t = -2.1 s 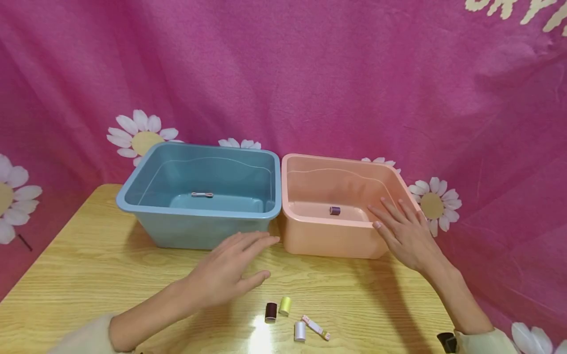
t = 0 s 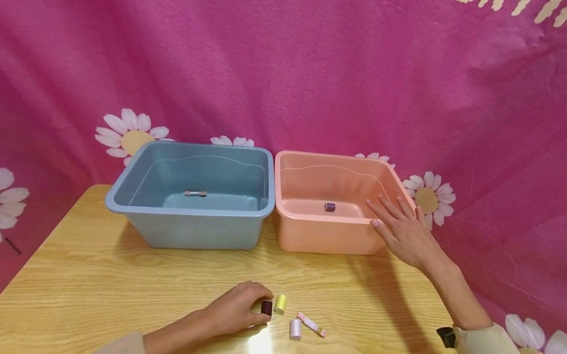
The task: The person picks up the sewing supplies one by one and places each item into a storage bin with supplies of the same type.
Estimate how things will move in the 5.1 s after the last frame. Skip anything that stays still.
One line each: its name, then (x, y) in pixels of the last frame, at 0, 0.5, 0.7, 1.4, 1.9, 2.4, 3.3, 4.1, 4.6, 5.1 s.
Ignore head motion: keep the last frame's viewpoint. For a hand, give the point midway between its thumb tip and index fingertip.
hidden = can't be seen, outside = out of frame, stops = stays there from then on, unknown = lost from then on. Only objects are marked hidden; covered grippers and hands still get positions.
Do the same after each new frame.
dark brown thread spool: (267, 308) (265, 308) (265, 308) (266, 292) (274, 272) (283, 247) (303, 199) (330, 189) stops
left hand: (277, 305) (276, 306) (274, 306) (274, 291) (281, 271) (288, 245) (306, 200) (333, 189) stops

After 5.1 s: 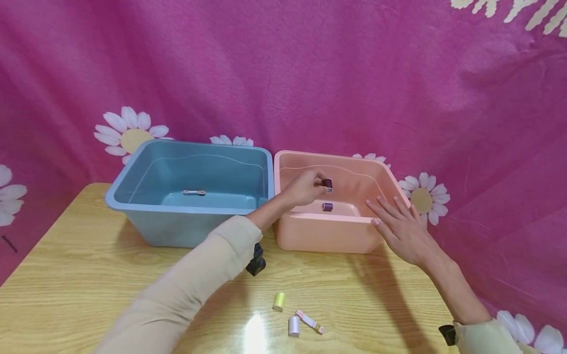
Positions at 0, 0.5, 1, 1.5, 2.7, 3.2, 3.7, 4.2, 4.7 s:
dark brown thread spool: (327, 185) (329, 194) (329, 197) hidden hidden hidden hidden hidden hidden
left hand: (330, 186) (332, 195) (331, 198) (331, 196) (348, 190) (354, 201) (346, 225) (326, 243) (309, 260)

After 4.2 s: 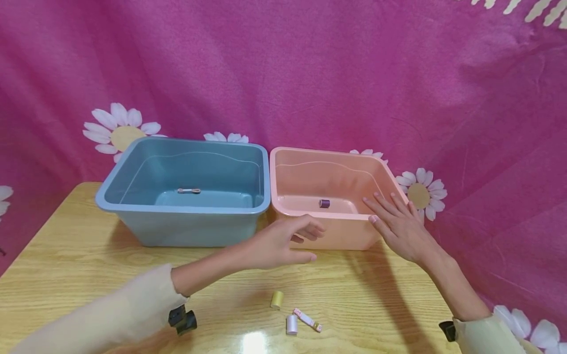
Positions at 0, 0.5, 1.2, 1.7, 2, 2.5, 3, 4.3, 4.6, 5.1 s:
left hand: (323, 242) (306, 259) (291, 285) (290, 291) stops

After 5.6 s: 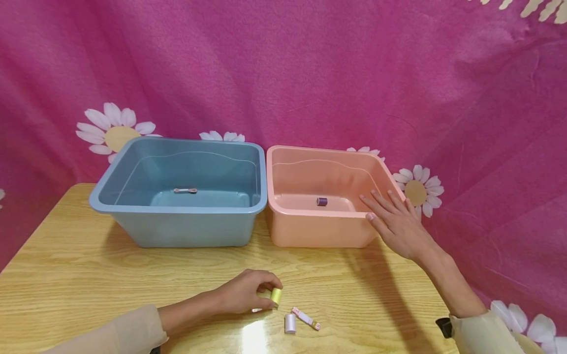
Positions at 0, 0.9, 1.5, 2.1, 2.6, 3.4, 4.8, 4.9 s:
yellow thread spool: (276, 296) (281, 287) (291, 272) (298, 248) (307, 226) (320, 204) (329, 188) (329, 186)
left hand: (285, 293) (289, 282) (297, 268) (303, 246) (311, 227) (324, 205) (333, 188) (334, 187)

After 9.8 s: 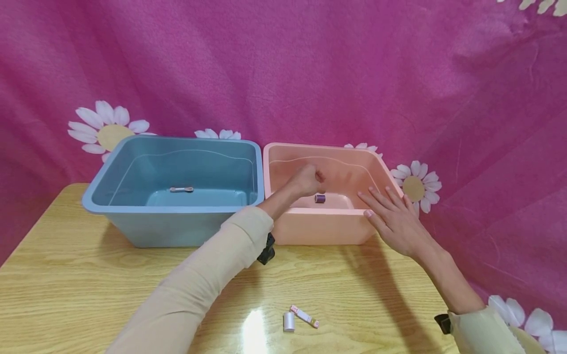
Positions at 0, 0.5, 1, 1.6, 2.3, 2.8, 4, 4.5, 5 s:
left hand: (327, 185) (334, 181) (341, 180) (351, 197) (350, 229) (324, 260) (298, 303) (299, 311) (299, 316)

